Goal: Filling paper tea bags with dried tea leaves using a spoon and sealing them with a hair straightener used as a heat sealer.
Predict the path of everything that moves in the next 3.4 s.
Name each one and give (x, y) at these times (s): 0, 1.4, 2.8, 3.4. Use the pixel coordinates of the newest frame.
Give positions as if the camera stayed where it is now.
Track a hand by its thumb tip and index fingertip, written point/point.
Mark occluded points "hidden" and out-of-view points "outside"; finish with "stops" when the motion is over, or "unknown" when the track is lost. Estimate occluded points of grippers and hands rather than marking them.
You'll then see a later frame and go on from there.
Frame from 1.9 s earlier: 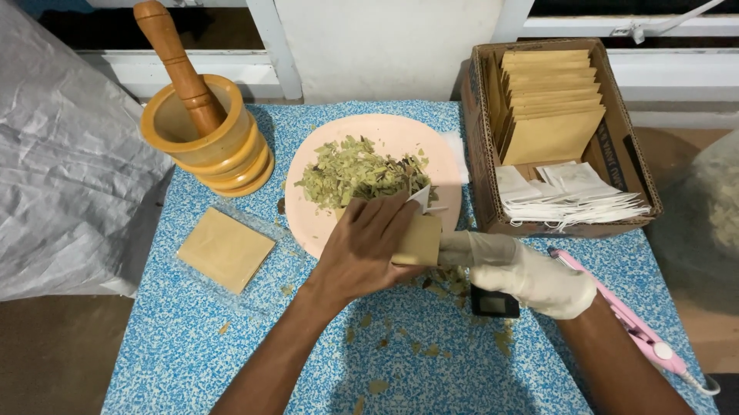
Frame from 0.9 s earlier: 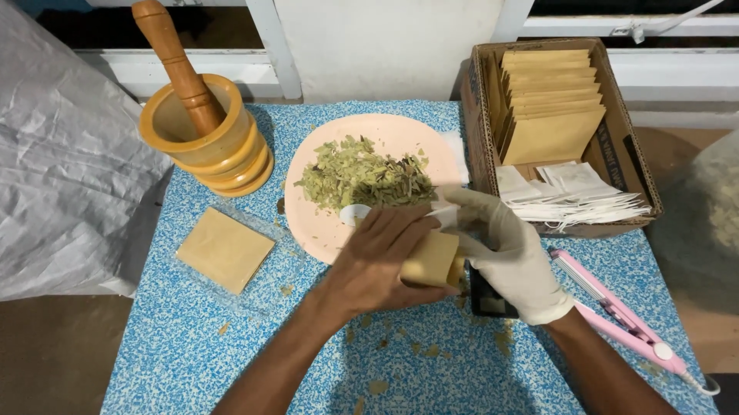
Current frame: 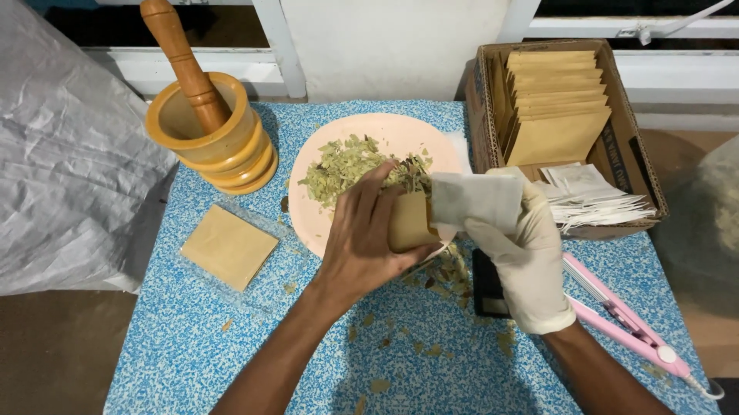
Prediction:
filled white tea bag: (475, 203) (464, 215) (456, 223) (452, 226)
left hand: (441, 249)/(400, 189) (437, 249)/(393, 183) (445, 265)/(408, 190) (448, 267)/(411, 195)
right hand: (465, 220)/(479, 186) (462, 236)/(458, 208) (451, 239)/(456, 198) (456, 242)/(453, 188)

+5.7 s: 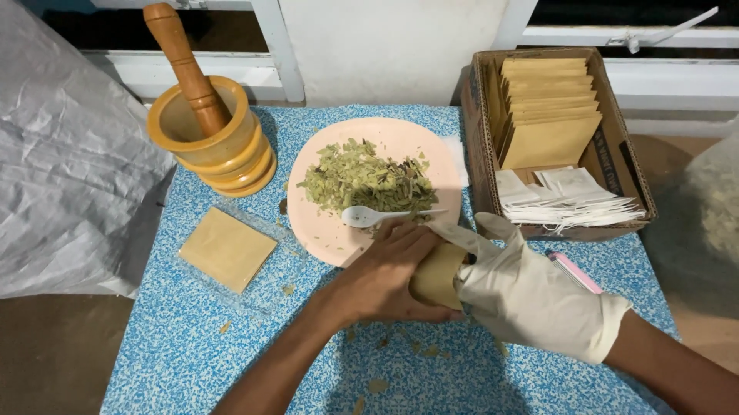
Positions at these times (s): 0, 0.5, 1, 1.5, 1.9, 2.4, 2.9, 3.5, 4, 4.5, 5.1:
brown paper sachet: (435, 276) (436, 272) (435, 267) (409, 226) (413, 222) (423, 232) (428, 233) (429, 237) (428, 245) (429, 252) (432, 252)
left hand: (456, 322)/(452, 242) (455, 319)/(453, 237) (456, 313)/(452, 235) (441, 267)/(413, 191) (420, 252)/(407, 184) (435, 240)/(414, 206) (426, 217)/(419, 208) (435, 233)/(421, 210) (430, 228)/(421, 216) (421, 222)/(412, 235) (420, 220)/(417, 237)
right hand: (484, 268)/(471, 238) (494, 273)/(478, 301) (489, 284)/(448, 276) (443, 235)/(434, 209) (399, 250)/(407, 232) (424, 236)/(424, 222) (415, 262)/(420, 230) (414, 251)/(418, 228) (418, 243)/(420, 222) (424, 237)/(425, 222) (438, 229)/(437, 218)

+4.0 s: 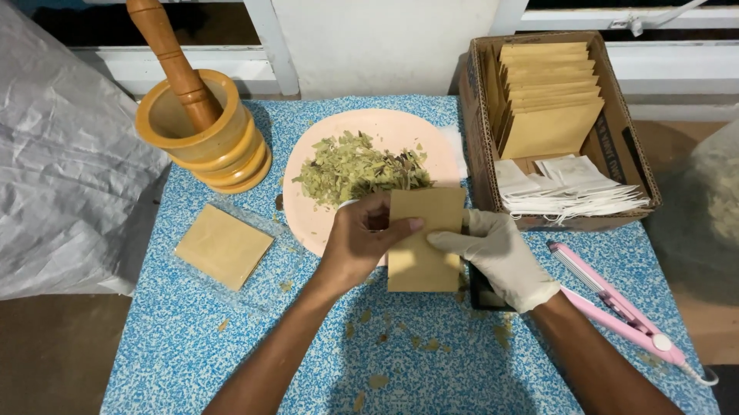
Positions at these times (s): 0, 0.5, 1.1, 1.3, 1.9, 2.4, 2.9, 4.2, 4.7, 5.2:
brown paper sachet: (425, 240) (427, 247) (429, 246) (428, 243) (431, 239) (430, 235) (431, 237) (429, 241) (417, 242) (422, 266)
pink hair straightener: (611, 308) (611, 308) (611, 308) (611, 308) (611, 308) (611, 308) (611, 308) (559, 285) (491, 237) (475, 243)
left hand: (426, 223)/(418, 211) (417, 217)/(408, 230) (416, 215)/(414, 232) (413, 213)/(414, 226) (412, 218)/(414, 216) (414, 213)/(414, 210) (411, 212)/(413, 207) (410, 217)/(415, 209) (408, 213)/(411, 204) (421, 234)/(429, 218)
right hand: (415, 238)/(417, 217) (421, 232)/(422, 216) (435, 223)/(434, 212) (436, 221)/(437, 209) (439, 219)/(440, 203) (440, 215)/(442, 201) (462, 244)/(467, 224) (526, 301)/(526, 238) (457, 245)/(454, 189) (451, 256)/(469, 223)

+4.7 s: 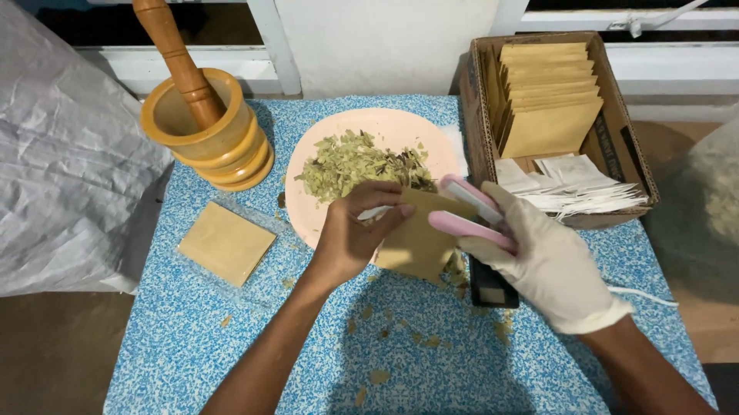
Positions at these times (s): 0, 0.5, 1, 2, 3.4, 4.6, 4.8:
brown paper sachet: (418, 237) (423, 261) (428, 264) (429, 263) (433, 257) stops
pink hair straightener: (492, 231) (475, 239) (474, 240) (476, 240) (481, 236) stops
left hand: (409, 208)/(412, 200) (422, 229)/(430, 214) (428, 231)/(433, 230) stops
right hand: (458, 239)/(455, 185) (452, 251)/(469, 219) (450, 251)/(468, 236) (452, 245)/(473, 242) (458, 246)/(478, 241) (466, 236)/(482, 232) (467, 237)/(482, 234)

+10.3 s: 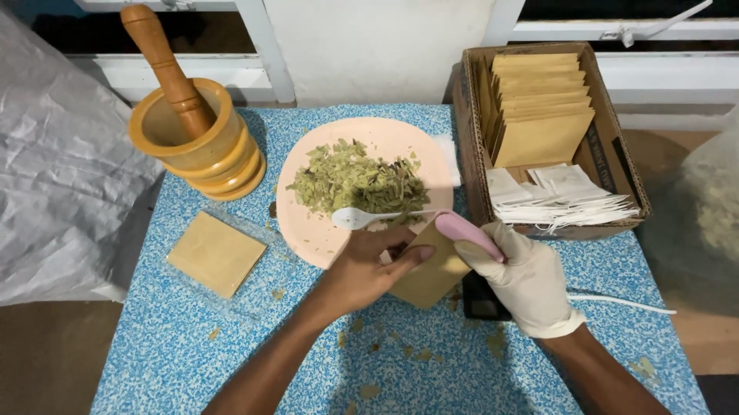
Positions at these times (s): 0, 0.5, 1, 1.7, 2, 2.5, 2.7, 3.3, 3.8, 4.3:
brown paper sachet: (430, 264) (429, 266) (430, 268) (432, 267) (435, 258) (435, 259) (434, 258) (440, 254) (441, 252) (436, 257)
pink hair straightener: (482, 241) (482, 239) (482, 241) (483, 238) (489, 234) (488, 234) (487, 235) (492, 232) (495, 229) (488, 236)
left hand: (430, 249)/(423, 258) (429, 250)/(420, 263) (429, 251)/(418, 266) (431, 264)/(424, 262) (419, 270)/(418, 253) (424, 280)/(418, 245) (418, 282)/(420, 258) (423, 269)/(418, 261) (419, 274)/(416, 262) (426, 252)/(420, 250)
right hand: (464, 248)/(479, 244) (465, 252)/(480, 243) (464, 249)/(478, 243) (465, 247)/(481, 242) (470, 244)/(485, 241) (470, 241)/(487, 239) (468, 243)/(486, 239) (469, 240)/(487, 236) (478, 238)/(490, 236) (468, 243)/(482, 245)

